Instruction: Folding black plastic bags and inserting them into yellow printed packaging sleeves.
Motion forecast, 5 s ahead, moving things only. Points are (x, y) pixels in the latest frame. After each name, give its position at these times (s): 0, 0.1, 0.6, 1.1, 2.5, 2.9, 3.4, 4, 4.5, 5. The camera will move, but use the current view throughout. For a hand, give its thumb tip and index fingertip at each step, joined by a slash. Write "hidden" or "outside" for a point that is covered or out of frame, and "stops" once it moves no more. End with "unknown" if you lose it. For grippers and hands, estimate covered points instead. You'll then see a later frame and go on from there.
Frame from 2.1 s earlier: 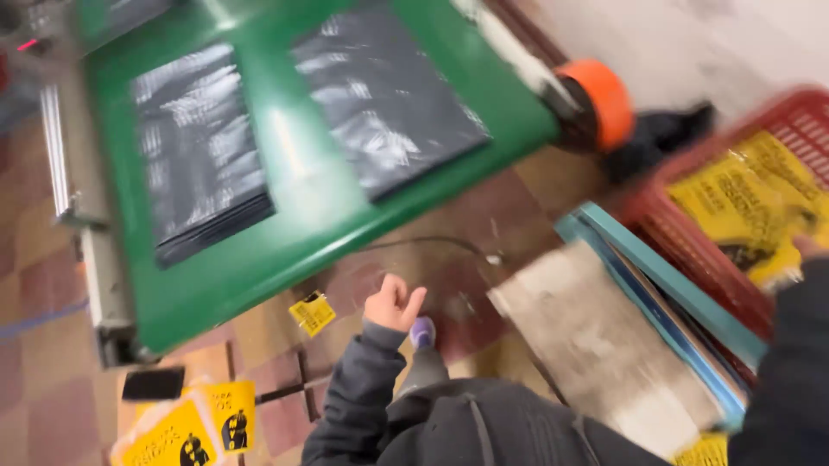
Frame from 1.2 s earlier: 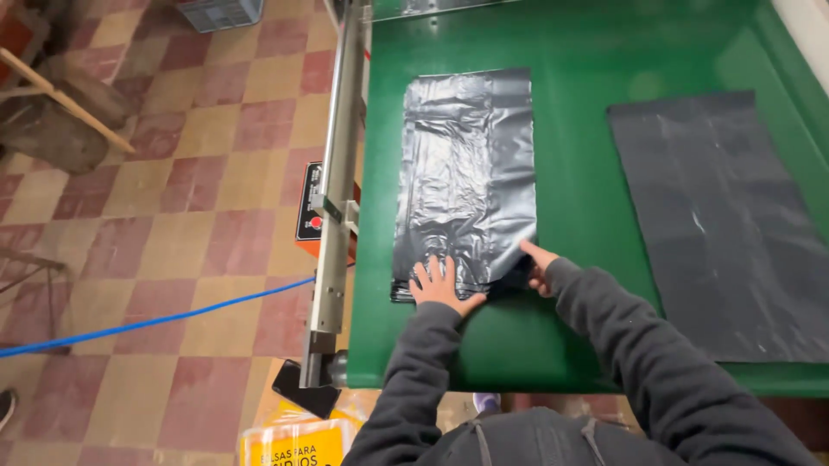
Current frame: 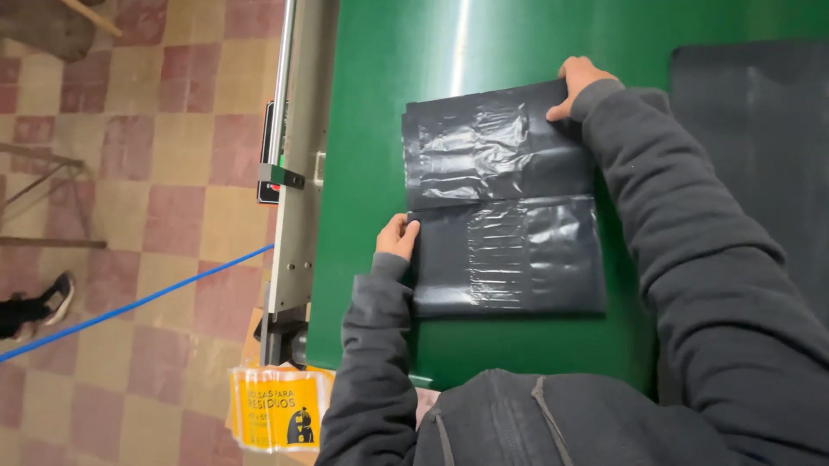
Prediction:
stack of glossy black plastic bags: (503, 201) (501, 203) (498, 255) (510, 261) (500, 293) stops
stack of matte black plastic bags: (758, 155) (758, 155) (758, 155) (758, 155) (724, 235) (758, 238) (764, 254) (712, 243) (726, 289) (747, 295)
left hand: (417, 221)/(415, 219) (417, 219)/(414, 222) (413, 214)/(412, 213) (493, 251)/(487, 211) (649, 403)/(666, 363) (732, 431)/(743, 375) (714, 306)/(705, 292) (649, 230)/(631, 226) (624, 228)/(615, 228) (759, 328)/(776, 278)
right hand: (548, 111)/(562, 70) (547, 122)/(560, 83) (580, 283)/(575, 276) (472, 246)/(487, 206) outside outside outside outside outside (734, 283)/(766, 247)

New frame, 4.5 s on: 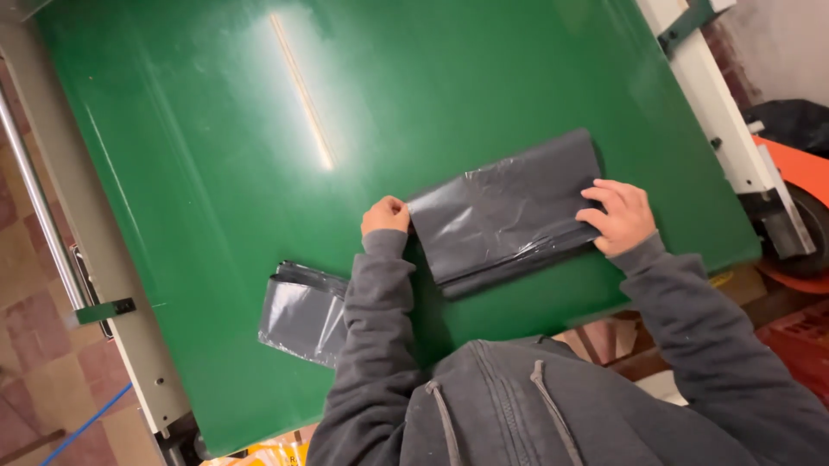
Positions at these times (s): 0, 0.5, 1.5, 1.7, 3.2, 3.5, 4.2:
stack of matte black plastic bags: (505, 211) (523, 209) (559, 222) (570, 215) hidden (532, 254) (530, 295)
yellow printed packaging sleeve: outside outside outside outside outside outside (422, 223)
left hand: (402, 205)/(399, 206) (520, 237)/(504, 193) (517, 217)/(510, 210) (528, 191)/(505, 188) outside (252, 453)/(253, 447) (491, 268)/(474, 244)
right hand: (596, 223)/(581, 213) (475, 214)/(477, 175) (600, 250)/(589, 247) (607, 240)/(610, 249) unknown

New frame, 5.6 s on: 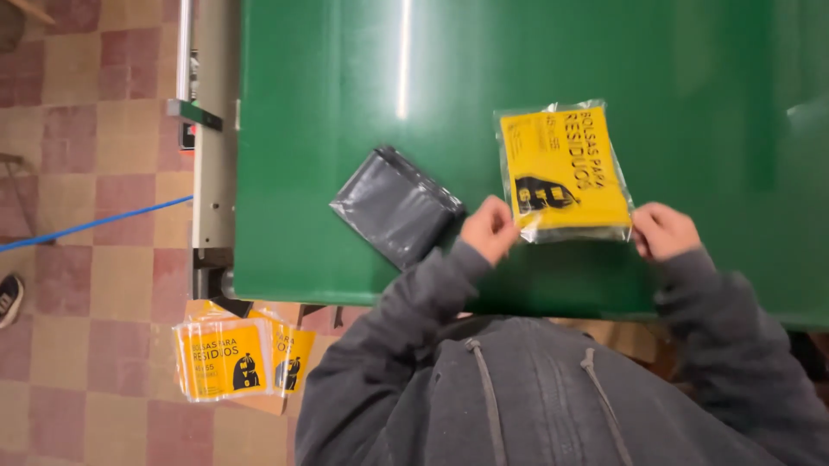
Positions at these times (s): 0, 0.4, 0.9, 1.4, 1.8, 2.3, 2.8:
stack of glossy black plastic bags: (396, 207) (416, 205) (446, 205) (461, 225) (473, 240) (467, 256) (429, 263)
yellow printed packaging sleeve: (563, 172) (541, 204) stops
yellow printed packaging sleeve: (223, 359) (223, 359) (223, 359) (242, 355) (195, 344) (365, 167) (370, 162)
left hand: (515, 235)/(505, 233) (382, 177)/(358, 150) (281, 309)/(283, 306) (272, 356)/(271, 355) (216, 344)/(219, 339) (389, 208)/(385, 205) (413, 209)/(408, 195)
right hand: (634, 231)/(632, 244) (532, 223)/(543, 205) (443, 199)/(463, 182) unknown

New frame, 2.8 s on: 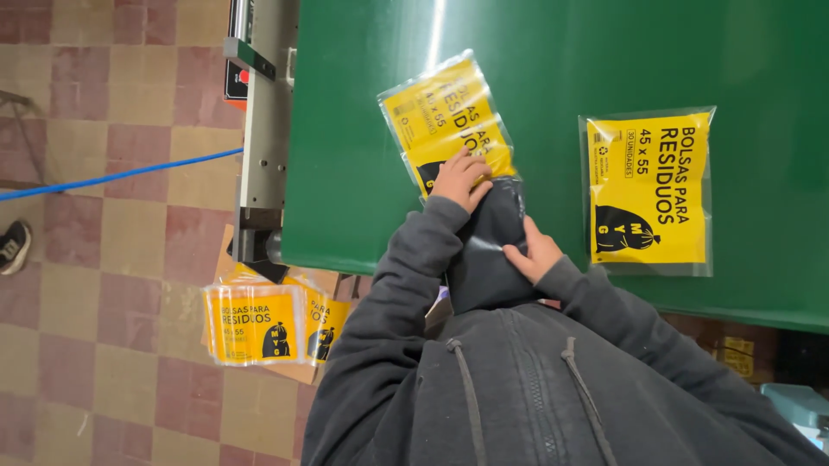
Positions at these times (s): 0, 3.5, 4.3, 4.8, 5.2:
yellow printed packaging sleeve: (447, 129) (566, 144) (649, 178) stops
left hand: (490, 185)/(487, 169) (481, 204)/(496, 208) (686, 194)/(693, 147) (699, 213)/(680, 145) (701, 216)/(683, 145)
right hand: (509, 248)/(525, 216) (689, 89)/(691, 81) (684, 256)/(693, 239) (706, 241)/(715, 231) (698, 251)/(702, 244)

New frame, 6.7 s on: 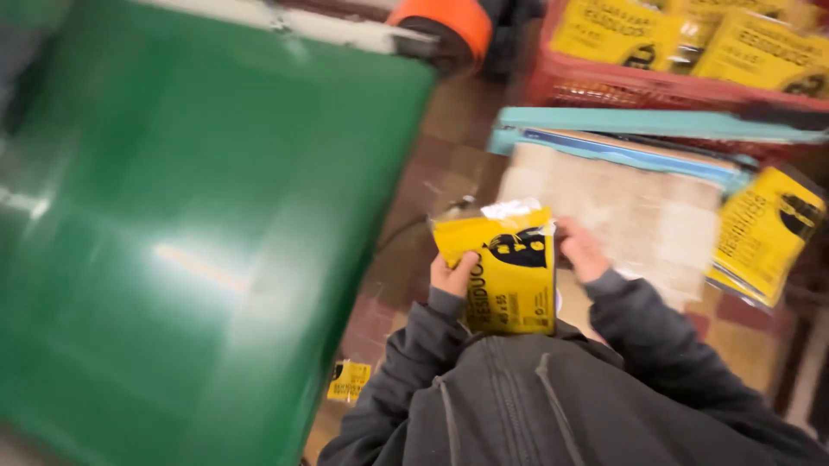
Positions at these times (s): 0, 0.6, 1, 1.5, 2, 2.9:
yellow printed packaging sleeve: hidden (645, 231) (658, 227) (663, 211) (677, 189) (677, 189)
yellow printed packaging sleeve: (503, 272) (576, 215) (582, 198) (575, 192) (582, 174) (582, 174)
light blue heat sealer: (648, 140) (648, 140) (648, 140) (648, 140) (648, 140) (687, 103)
left hand: (475, 255)/(475, 244) (532, 178)/(531, 184) (542, 148)/(530, 156) (534, 140)/(523, 144) (569, 157)/(552, 139) (677, 220)/(674, 168)
right hand: (561, 239)/(547, 222) (676, 203)/(673, 205) (707, 193)/(712, 195) (708, 178)/(723, 173) (659, 202)/(674, 168) (742, 92)/(744, 75)

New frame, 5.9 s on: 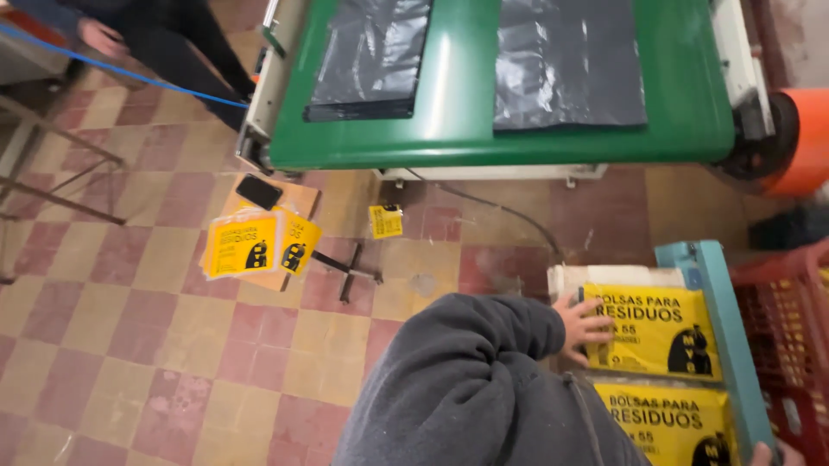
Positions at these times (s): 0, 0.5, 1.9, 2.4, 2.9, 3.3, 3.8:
yellow printed packaging sleeve: (667, 425) (668, 454) (653, 442) (661, 436) hidden hidden hidden
yellow printed packaging sleeve: (650, 331) (667, 352) (686, 427) (722, 436) hidden hidden hidden
light blue heat sealer: (728, 349) (757, 415) (757, 415) (757, 415) (757, 415) (757, 415) hidden
stack of glossy black plastic bags: (369, 58) (369, 58) (369, 58) (369, 58) (369, 58) (369, 58) (380, 44)
left hand: (585, 366)/(612, 334) (646, 348)/(655, 302) (634, 407)/(657, 388) (691, 410)/(730, 378) (507, 237)/(508, 217) (393, 107)/(377, 82) (378, 136)/(362, 103)
right hand: (740, 445)/(755, 439) outside outside outside unknown

